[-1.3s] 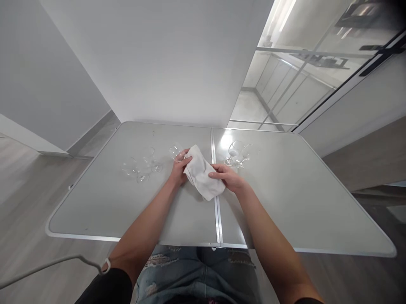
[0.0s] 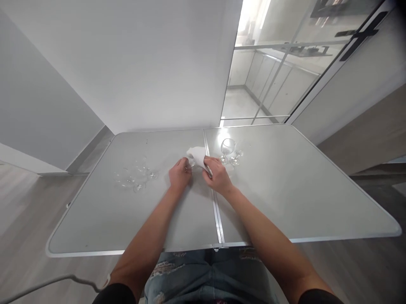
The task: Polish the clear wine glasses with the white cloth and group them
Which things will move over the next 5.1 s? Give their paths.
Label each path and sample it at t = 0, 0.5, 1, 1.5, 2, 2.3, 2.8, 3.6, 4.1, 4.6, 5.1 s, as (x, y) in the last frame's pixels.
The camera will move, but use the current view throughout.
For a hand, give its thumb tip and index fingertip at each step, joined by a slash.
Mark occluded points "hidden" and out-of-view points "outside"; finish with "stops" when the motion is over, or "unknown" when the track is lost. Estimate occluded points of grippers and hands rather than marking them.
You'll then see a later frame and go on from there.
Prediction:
white cloth: (198, 156) (198, 170) (201, 163) (204, 163) (208, 164) (207, 166) (204, 161) (206, 168) (203, 169) (200, 166) (199, 166)
left hand: (187, 166)/(189, 166) (188, 168)/(192, 166) (189, 169)/(190, 164) (189, 170)/(189, 169) (197, 163)/(185, 153) (188, 158)/(185, 154) (193, 161)/(193, 155) (191, 161)/(193, 156) stops
right hand: (207, 169)/(203, 166) (204, 180)/(194, 161) (205, 175)/(191, 161) (206, 174)/(195, 158) (213, 167)/(212, 148) (212, 168)/(210, 149) (210, 171)/(204, 152) (209, 172)/(205, 149) (209, 174)/(200, 153) stops

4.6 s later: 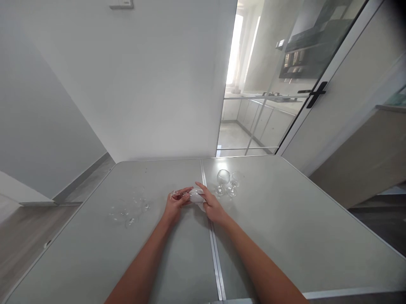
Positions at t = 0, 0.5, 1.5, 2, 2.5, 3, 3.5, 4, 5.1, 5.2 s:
white cloth: (197, 198) (197, 197) (201, 200) (202, 201) (202, 202) (201, 202) (198, 202) (196, 200) (191, 192) (191, 190)
right hand: (203, 206)/(196, 184) (203, 207)/(197, 184) (208, 206)/(203, 179) (209, 205)/(204, 180) (209, 207)/(202, 182) (208, 208)/(200, 184) (206, 209)/(197, 186) (204, 209)/(196, 185) (191, 214)/(191, 216) (190, 210)/(190, 211)

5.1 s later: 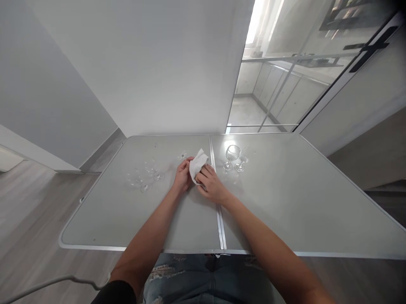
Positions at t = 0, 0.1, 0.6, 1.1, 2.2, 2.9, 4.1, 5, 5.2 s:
clear wine glass: (195, 170) (195, 171) (198, 167) (198, 167) (202, 167) (201, 165) (202, 166) (205, 163) (204, 163)
white cloth: (199, 164) (198, 162) (203, 162) (207, 167) (211, 152) (201, 177) (200, 161) (208, 172) (205, 169)
left hand: (191, 161)/(195, 161) (194, 163)/(196, 163) (197, 165)/(201, 164) (191, 160)/(192, 158) (190, 160)/(189, 169) stops
right hand: (198, 184)/(198, 185) (198, 180)/(197, 181) (199, 177)/(203, 167) (200, 178)/(203, 169) (207, 172)/(204, 160) (209, 165)/(202, 168) (210, 173)/(199, 171) (217, 160)/(211, 159) (209, 166)/(211, 155)

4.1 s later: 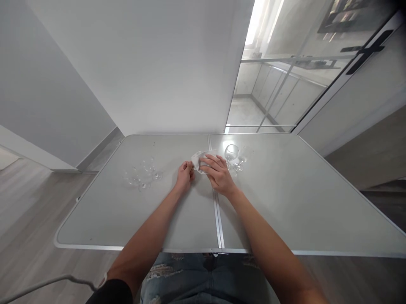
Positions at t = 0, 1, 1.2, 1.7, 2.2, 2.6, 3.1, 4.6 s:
clear wine glass: (200, 165) (204, 163) (203, 162) (204, 167) (206, 171) stops
white cloth: (199, 160) (207, 172) (204, 168) (208, 157) (213, 166) (215, 165) (216, 172) (215, 171)
right hand: (209, 172)/(198, 170) (216, 159)/(210, 158) (208, 165)/(211, 154) (205, 170)/(207, 153) (218, 162)/(215, 161) (215, 168)/(210, 161) (211, 164)/(212, 169) (211, 164)/(210, 170)

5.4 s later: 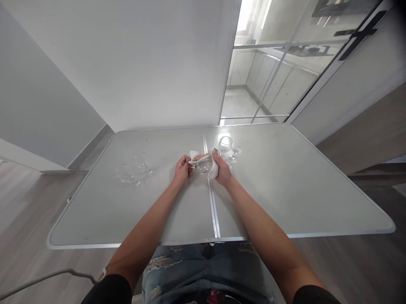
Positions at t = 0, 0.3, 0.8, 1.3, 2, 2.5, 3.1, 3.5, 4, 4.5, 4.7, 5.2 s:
clear wine glass: (201, 167) (196, 157) (197, 157) (192, 158) stops
white cloth: (209, 165) (197, 164) (200, 160) (195, 171) (197, 169) (203, 172) (201, 170) (199, 170) (199, 168) (199, 169) (201, 171) (201, 167)
left hand: (193, 157)/(189, 164) (185, 153)/(188, 159) (199, 160)/(200, 157) (188, 158)/(194, 151) (189, 160)/(191, 151) (187, 162)/(192, 152) (188, 160)/(192, 152) stops
right hand: (213, 150)/(198, 159) (206, 154)/(191, 153) (197, 159)/(196, 156) (193, 164)/(191, 167) (195, 167)/(195, 166) (199, 163)/(198, 168) (198, 161)/(197, 166) (197, 162)/(197, 167) (195, 164)/(197, 167) stops

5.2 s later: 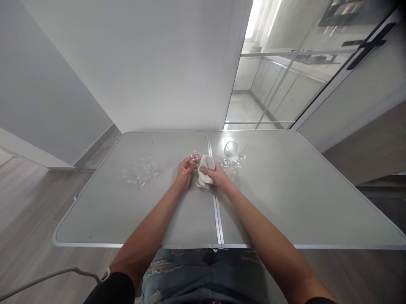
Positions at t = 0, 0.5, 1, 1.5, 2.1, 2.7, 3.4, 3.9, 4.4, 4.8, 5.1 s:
clear wine glass: (195, 160) (194, 161) (194, 159) (187, 159) (192, 161) (192, 159) (189, 159) stops
white cloth: (206, 171) (203, 174) (204, 170) (205, 166) (209, 161) (211, 158) (207, 162) stops
left hand: (196, 163)/(198, 156) (195, 162)/(197, 156) (193, 162)/(195, 156) (185, 159)/(187, 152) (196, 166)/(190, 154) (197, 165)/(188, 154) (193, 161)/(183, 153) stops
right hand: (201, 169)/(202, 170) (199, 171)/(201, 170) (199, 170)/(201, 171) (210, 158)/(206, 163) (219, 153)/(210, 153) (217, 155)/(210, 155) (210, 159)/(207, 157) (210, 159)/(206, 158) (209, 160)/(204, 162) (209, 160)/(205, 164) (211, 159)/(206, 161)

